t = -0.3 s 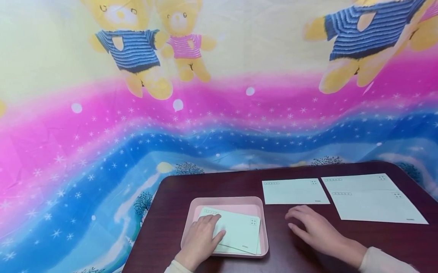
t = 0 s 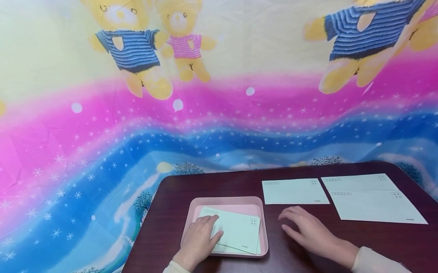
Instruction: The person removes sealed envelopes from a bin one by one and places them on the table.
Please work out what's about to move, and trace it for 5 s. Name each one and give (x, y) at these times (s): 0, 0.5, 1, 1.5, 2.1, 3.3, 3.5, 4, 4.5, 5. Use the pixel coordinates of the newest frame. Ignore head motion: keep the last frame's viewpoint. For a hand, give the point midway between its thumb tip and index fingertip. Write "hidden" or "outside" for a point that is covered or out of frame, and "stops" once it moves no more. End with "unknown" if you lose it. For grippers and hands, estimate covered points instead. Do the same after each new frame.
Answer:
right hand: (284, 225) (274, 226) (264, 227) (254, 227) (246, 226) (246, 228) (245, 226) (244, 221) (245, 219) (243, 210)

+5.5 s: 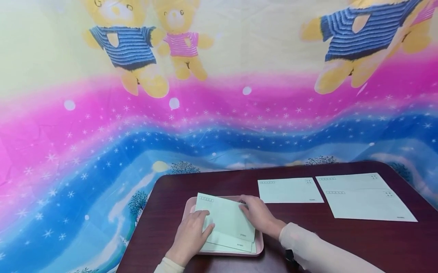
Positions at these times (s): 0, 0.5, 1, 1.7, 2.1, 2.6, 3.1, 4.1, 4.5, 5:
pale green envelope: (225, 218) (228, 214) (228, 211) (231, 209) (235, 206) (243, 203) (254, 203) (275, 205) (286, 206) (300, 209)
left hand: (213, 220) (213, 218) (212, 218) (212, 217) (214, 216) (218, 216) (222, 217) (232, 219) (237, 221) (242, 223)
right hand: (239, 205) (241, 202) (242, 200) (247, 198) (252, 196) (262, 194) (275, 195) (298, 197) (309, 198) (321, 199)

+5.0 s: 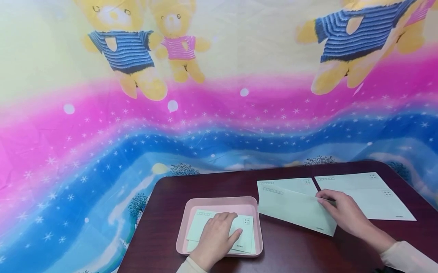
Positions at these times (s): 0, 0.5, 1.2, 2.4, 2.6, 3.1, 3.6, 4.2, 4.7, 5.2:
left hand: (241, 224) (243, 223) (247, 223) (250, 222) (250, 222) (251, 223) (248, 222) (243, 222) (237, 221) (228, 221)
right hand: (319, 199) (323, 203) (315, 200) (306, 193) (306, 193) (306, 194) (302, 191) (288, 196) (273, 204) (260, 212)

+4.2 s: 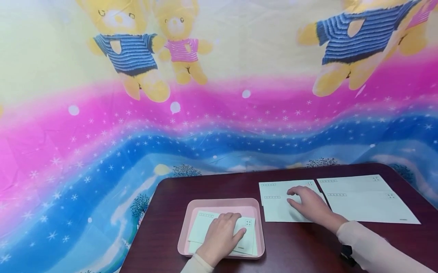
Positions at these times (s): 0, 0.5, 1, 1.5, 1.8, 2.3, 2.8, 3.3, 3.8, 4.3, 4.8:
pale green envelope: (225, 232) (225, 232) (225, 232) (225, 232) (225, 232) (225, 232) (225, 232) (223, 230) (221, 228) (222, 224) (224, 221)
left hand: (245, 223) (239, 222) (230, 222) (220, 224) (216, 227) (211, 231) (210, 229) (210, 229) (210, 230) (209, 229) (209, 226)
right hand: (290, 198) (275, 205) (262, 213) (251, 224) (248, 227) (242, 230) (240, 231) (240, 219) (241, 217) (242, 210) (244, 210)

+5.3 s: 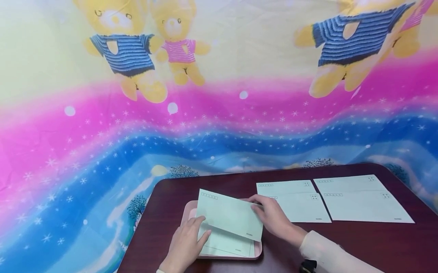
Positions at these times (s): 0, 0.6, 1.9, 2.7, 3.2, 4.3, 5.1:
pale green envelope: (229, 215) (240, 212) (275, 214) (300, 216) (314, 218) (350, 229) (361, 228)
left hand: (209, 225) (213, 225) (231, 228) (241, 227) (245, 226) (257, 234) (262, 233)
right hand: (251, 206) (263, 203) (304, 207) (329, 209) (343, 209) (381, 220) (393, 216)

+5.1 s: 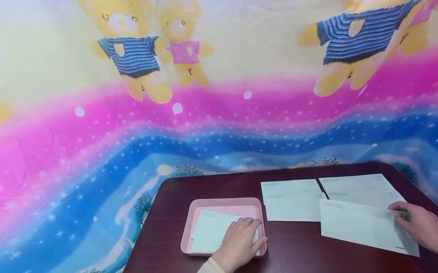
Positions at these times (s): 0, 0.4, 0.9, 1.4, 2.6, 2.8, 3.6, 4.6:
pale green envelope: (367, 227) (374, 229) (380, 228) (385, 227) stops
left hand: (267, 231) (270, 232) (275, 235) (279, 237) (280, 237) (280, 235) (272, 229) (258, 229)
right hand: (399, 215) (401, 215) (406, 213) (409, 211) (401, 205) (392, 204) (358, 202) (331, 212)

